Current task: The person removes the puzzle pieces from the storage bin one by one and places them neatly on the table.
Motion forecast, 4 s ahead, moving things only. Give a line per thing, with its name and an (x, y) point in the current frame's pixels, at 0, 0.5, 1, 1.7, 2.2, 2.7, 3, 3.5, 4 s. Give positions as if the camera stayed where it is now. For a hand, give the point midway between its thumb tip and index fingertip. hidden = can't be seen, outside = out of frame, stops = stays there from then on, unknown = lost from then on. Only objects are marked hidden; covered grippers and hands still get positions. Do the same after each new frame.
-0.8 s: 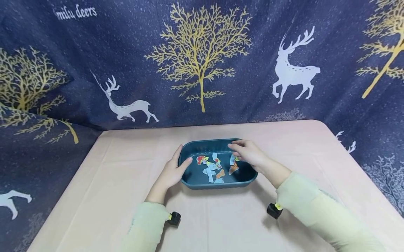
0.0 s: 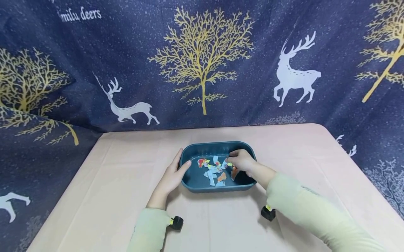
light blue puzzle piece with yellow tab: (227, 163) (226, 163) (225, 162) (228, 156) (239, 151) (252, 150) (259, 148) (264, 149) (265, 152)
right hand: (227, 157) (225, 163) (227, 160) (229, 152) (242, 147) (256, 147) (262, 146) (268, 147) (271, 149)

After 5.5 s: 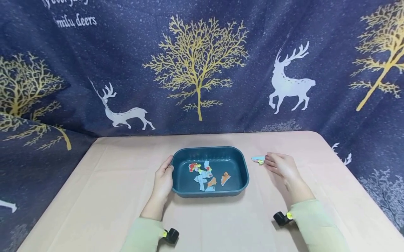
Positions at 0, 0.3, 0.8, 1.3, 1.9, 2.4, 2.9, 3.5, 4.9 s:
right hand: (269, 153) (270, 152) (257, 148) (240, 147) (215, 154) (204, 162) (202, 172) (203, 175) (210, 163)

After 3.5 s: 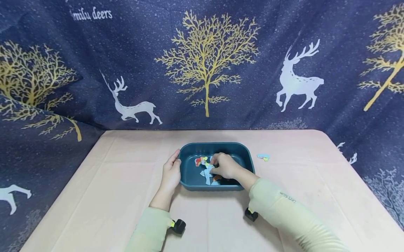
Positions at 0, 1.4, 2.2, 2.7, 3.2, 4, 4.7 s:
blue, yellow and orange puzzle piece: (208, 164) (212, 161) (225, 151) (240, 150) (256, 150) (280, 148) (282, 153)
right hand: (210, 170) (217, 158) (230, 151) (245, 147) (261, 146) (287, 144) (291, 148)

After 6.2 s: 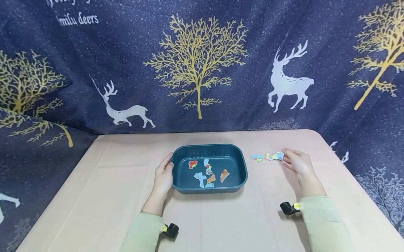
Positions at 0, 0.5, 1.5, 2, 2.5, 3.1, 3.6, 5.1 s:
long light blue puzzle piece: (201, 181) (201, 181) (201, 181) (201, 181) (201, 181) (201, 180) (203, 177) (211, 172)
right hand: (285, 149) (284, 147) (243, 146) (220, 154) (203, 161) (199, 176) (202, 176) (210, 168)

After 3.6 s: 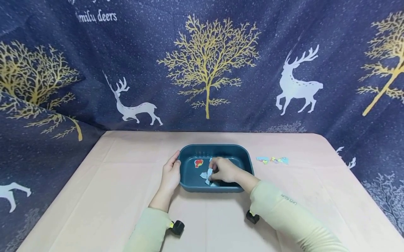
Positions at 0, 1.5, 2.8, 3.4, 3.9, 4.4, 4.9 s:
long light blue puzzle piece: (209, 176) (217, 171) (243, 154) (267, 155) (291, 152) (298, 156) (297, 159)
right hand: (208, 175) (217, 167) (246, 150) (271, 150) (295, 150) (304, 152) (306, 157)

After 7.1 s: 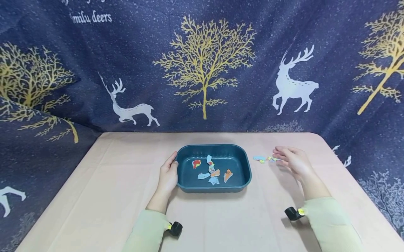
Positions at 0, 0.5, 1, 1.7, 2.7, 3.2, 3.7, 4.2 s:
orange puzzle piece: (215, 173) (215, 173) (215, 173) (215, 173) (217, 173) (217, 173) (223, 166) (235, 156)
right hand: (277, 147) (251, 146) (230, 149) (213, 167) (217, 176) (218, 172) (224, 164) (238, 154)

